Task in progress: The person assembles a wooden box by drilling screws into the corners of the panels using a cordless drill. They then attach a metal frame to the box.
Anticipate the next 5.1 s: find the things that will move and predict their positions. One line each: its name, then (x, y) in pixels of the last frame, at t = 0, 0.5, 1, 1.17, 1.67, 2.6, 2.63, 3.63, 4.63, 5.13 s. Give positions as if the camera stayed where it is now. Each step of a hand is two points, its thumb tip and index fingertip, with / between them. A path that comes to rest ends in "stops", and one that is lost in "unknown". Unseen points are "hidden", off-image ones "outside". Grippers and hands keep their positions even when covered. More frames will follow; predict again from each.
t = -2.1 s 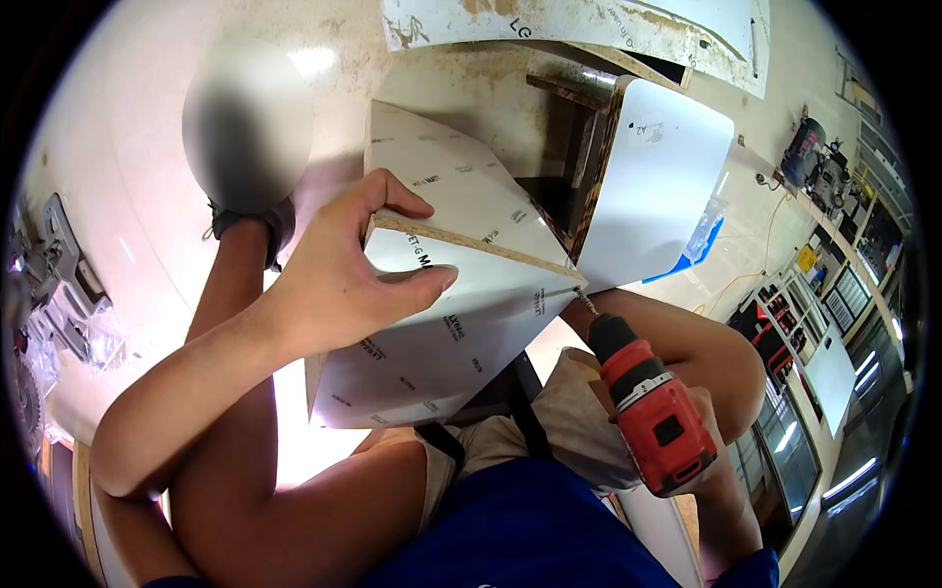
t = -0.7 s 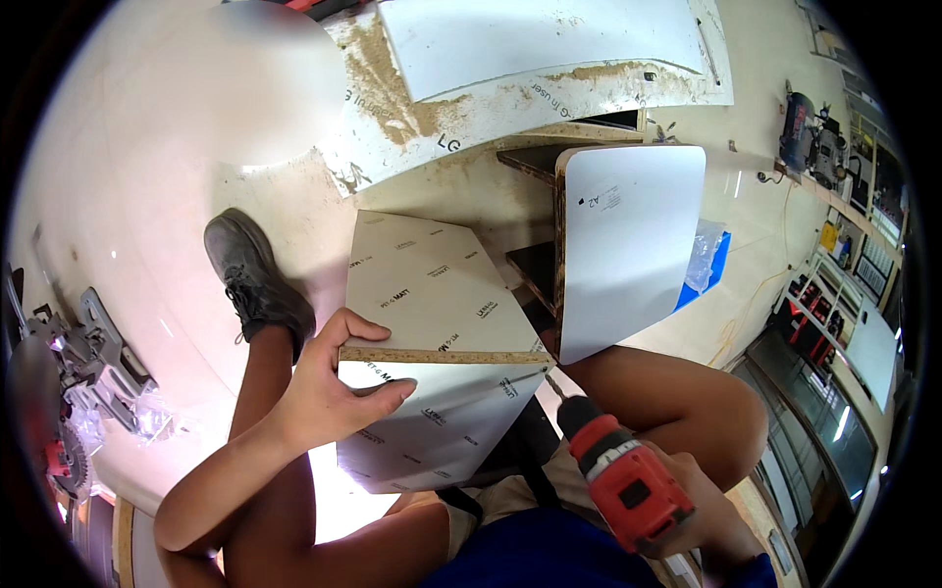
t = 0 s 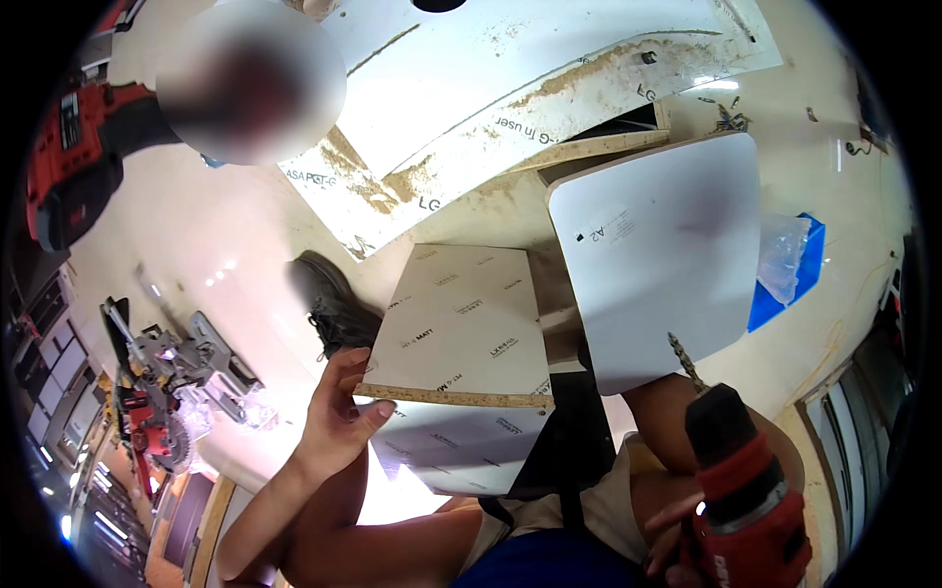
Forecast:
red and black Devon cordless drill: (743, 497) (776, 464) (767, 466) (765, 462) (754, 453) (756, 441) (756, 441) (757, 444) (739, 456) (731, 463)
left hand: (394, 406)/(372, 350) (364, 385)/(383, 366) (383, 419)/(368, 359) (382, 418)/(373, 363) (382, 428)/(379, 366) (374, 384)/(373, 368) (375, 384)/(373, 370) (379, 384)/(376, 371) (382, 387)/(380, 370) (378, 393)/(373, 365)
right hand: outside/(675, 518) (713, 564)/(698, 519) (707, 564)/(695, 516) (709, 564)/(701, 503) (706, 528)/(676, 487) (722, 521)/(707, 471) (720, 521)/(707, 470) (700, 525)/(712, 467) (673, 531)/(684, 474) (655, 535)/(682, 472)

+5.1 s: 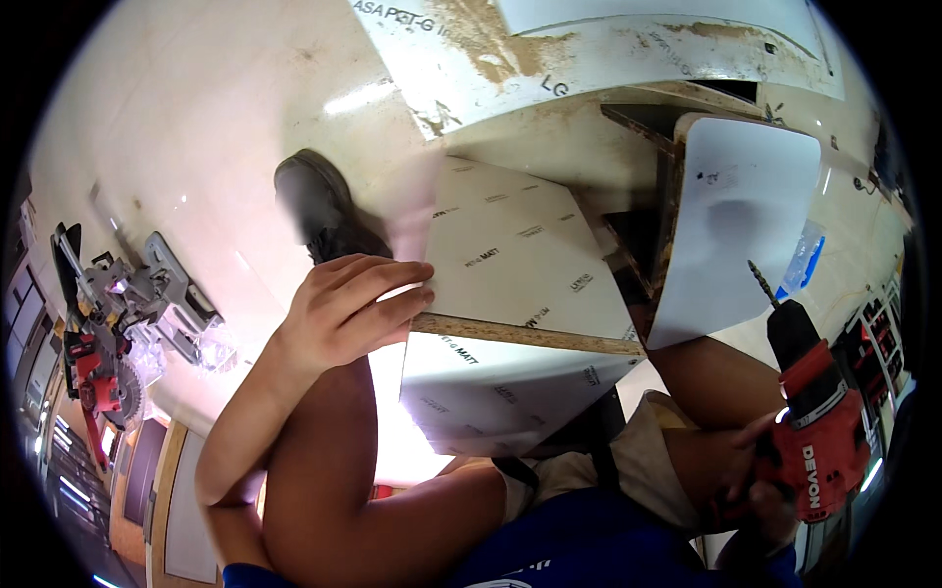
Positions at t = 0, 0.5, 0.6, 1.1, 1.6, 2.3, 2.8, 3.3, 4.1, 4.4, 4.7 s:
red and black Devon cordless drill: (812, 419) (824, 407) (821, 407) (826, 409) (818, 442) (836, 492) (860, 466) (863, 459) (667, 539) outside outside
left hand: (422, 329)/(424, 289) (427, 312)/(424, 293) (424, 304)/(422, 294) (424, 301)/(426, 293) (414, 313)/(416, 285) (249, 503)/(232, 474) (258, 531)/(223, 504) (382, 522)/(362, 489) (502, 575)/(448, 584) outside/(486, 561) outside
right hand: (760, 488)/(757, 430) (769, 474)/(766, 422) (766, 483)/(769, 423) (769, 484)/(777, 417) (756, 508)/(760, 443) (794, 533)/(828, 480) (832, 514)/(859, 467) (837, 502)/(854, 467) (617, 554)/(667, 534) outside (584, 442)/(583, 425)

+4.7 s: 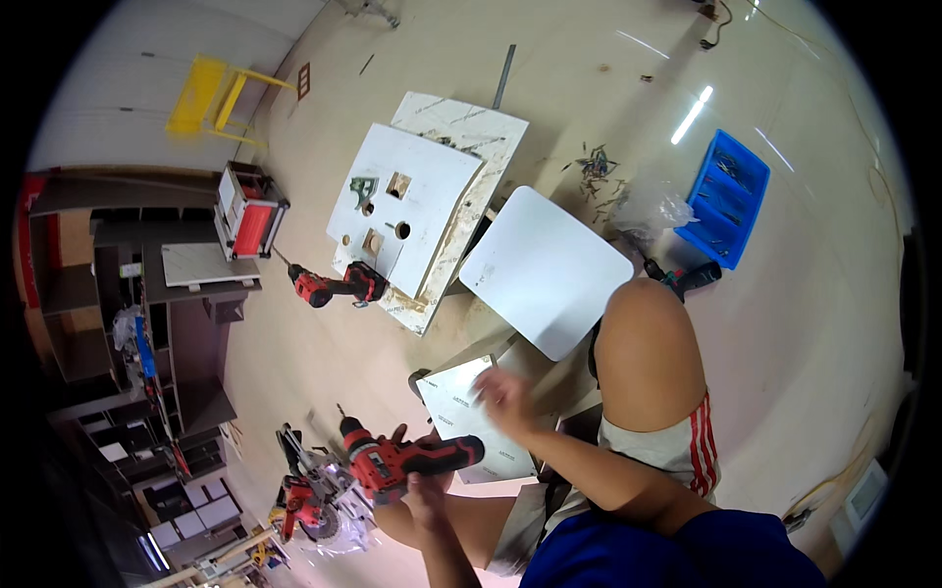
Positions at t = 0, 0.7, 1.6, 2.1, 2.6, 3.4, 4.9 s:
red and black Devon cordless drill: (391, 462) (332, 442) (348, 431) (359, 444) (334, 466) (366, 497) outside
left hand: (410, 480)/(380, 438) (345, 456)/(337, 426) (366, 444)/(372, 414) (380, 432)/(367, 430) (347, 458)/(348, 444) (379, 493)/(370, 492) outside
right hand: (476, 399)/(473, 392) (492, 379)/(500, 375) (523, 366)/(530, 357) (480, 294)/(471, 278) (673, 236)/(671, 227) (620, 195)/(619, 195) outside

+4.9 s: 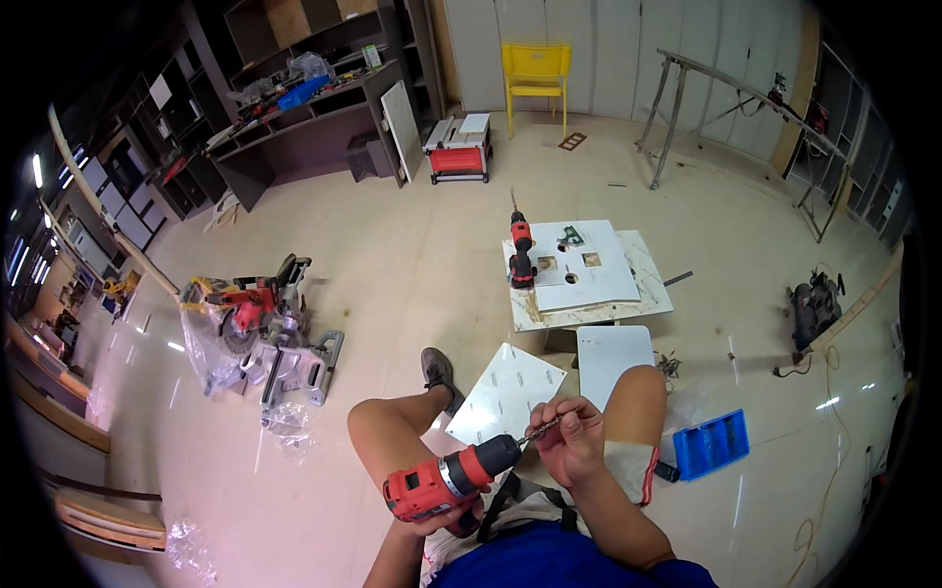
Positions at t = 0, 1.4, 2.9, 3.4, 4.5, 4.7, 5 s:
red and black Devon cordless drill: (442, 482) (449, 431) (456, 436) (476, 446) (464, 441) (471, 436) (458, 425)
left hand: (459, 511)/(472, 479) (455, 463)/(454, 447) (429, 477)/(434, 473) (491, 462)/(492, 453) (478, 453)/(482, 449) (482, 451)/(484, 447) (474, 440)/(467, 431)
right hand: (571, 422)/(560, 411) (505, 413)/(489, 411) (491, 423)/(483, 426) (544, 423)/(536, 427) (528, 410)/(516, 420) (522, 410)/(509, 419) (496, 393)/(485, 398)

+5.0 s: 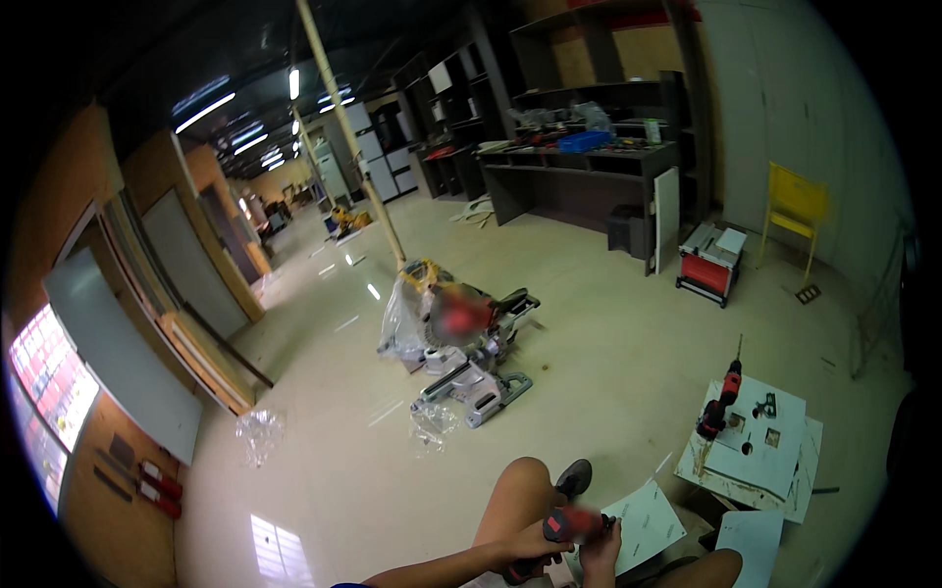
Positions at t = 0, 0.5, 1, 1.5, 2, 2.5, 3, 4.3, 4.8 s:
red and black Devon cordless drill: (571, 526) (596, 473) (603, 468) (623, 468) (615, 466) (606, 469) (604, 466) (620, 469) (610, 474)
left hand: (572, 547)/(573, 536) (593, 493)/(589, 485) (598, 483)/(604, 473) (618, 483)/(626, 466) (607, 479)/(617, 468) (597, 482)/(612, 469) (597, 482)/(610, 465) (614, 483)/(625, 467) (617, 489)/(619, 479)
right hand: (620, 518)/(608, 517) (619, 482)/(614, 480) (625, 489)/(623, 484) (628, 492)/(626, 486) (631, 490)/(628, 485) (622, 492)/(620, 486) (625, 492)/(621, 486) (665, 483)/(660, 480) (652, 487)/(650, 491)

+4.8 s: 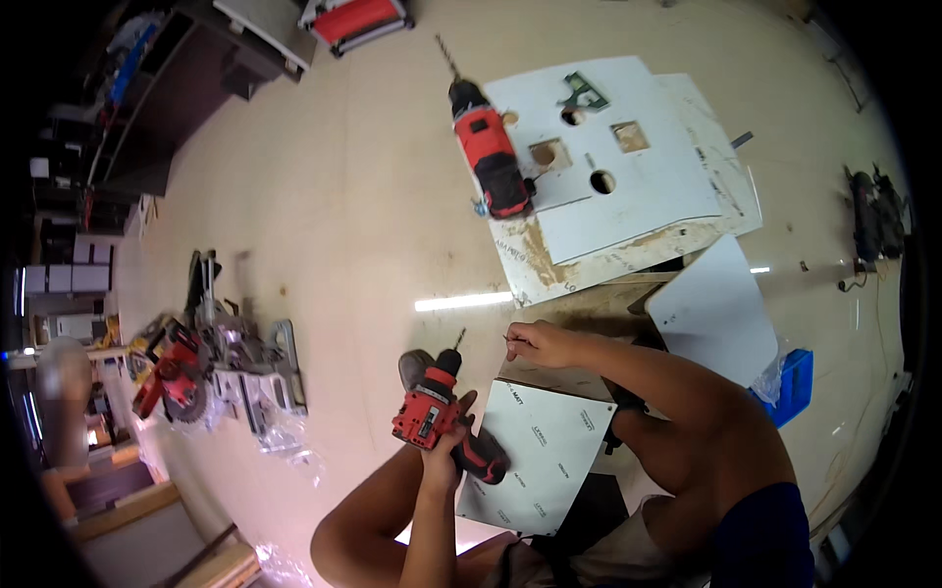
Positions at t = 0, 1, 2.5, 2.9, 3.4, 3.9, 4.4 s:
red and black Devon cordless drill: (434, 412) (446, 398) (438, 390) (343, 447) (344, 507) (366, 520) (362, 514)
small dark screw: (511, 340) (487, 359) (483, 352) (555, 319) (541, 366) (515, 442) (488, 445)
left hand: (462, 428)/(454, 395) (478, 419)/(468, 395) (469, 409)/(462, 384) (393, 474)/(374, 408) (402, 556)/(419, 484) (390, 567)/(418, 523) (387, 567)/(417, 529)
right hand: (511, 345)/(513, 346) (485, 365)/(484, 370) (490, 360)/(492, 362) (559, 330)/(552, 318) (596, 419)/(595, 407) (527, 446)/(519, 441) (503, 443)/(486, 438)

